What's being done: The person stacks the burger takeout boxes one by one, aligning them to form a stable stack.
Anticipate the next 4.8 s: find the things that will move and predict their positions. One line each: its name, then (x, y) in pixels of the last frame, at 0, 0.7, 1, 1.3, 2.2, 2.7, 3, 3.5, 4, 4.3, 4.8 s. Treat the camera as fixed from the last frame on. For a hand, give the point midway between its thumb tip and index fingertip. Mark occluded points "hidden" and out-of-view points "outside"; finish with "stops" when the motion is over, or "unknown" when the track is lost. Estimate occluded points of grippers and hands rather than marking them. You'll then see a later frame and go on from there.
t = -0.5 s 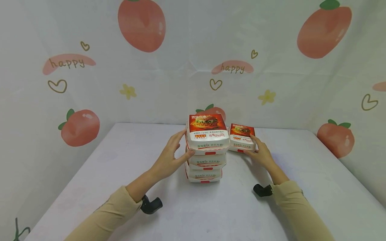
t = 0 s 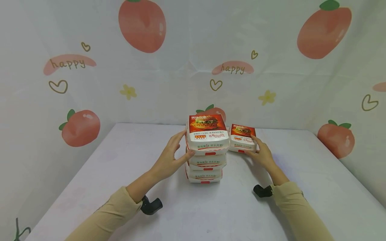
red and white burger box: (242, 139) (248, 133) (249, 131) (250, 129) (252, 124) (253, 119) (252, 117) (251, 113) (250, 108) (249, 106) (245, 102)
right hand: (249, 144) (255, 139) (257, 137) (258, 136) (261, 131) (262, 126) (262, 124) (260, 121) (260, 116) (259, 114) (256, 111)

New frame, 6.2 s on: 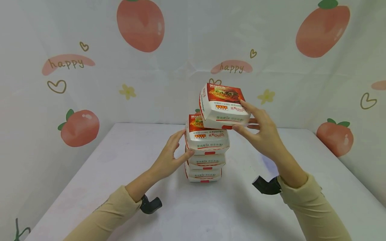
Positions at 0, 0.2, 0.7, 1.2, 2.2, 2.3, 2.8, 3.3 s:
red and white burger box: (224, 106) (221, 107) (214, 110) (211, 112) stops
right hand: (237, 115) (234, 115) (227, 118) (224, 119) (222, 119) stops

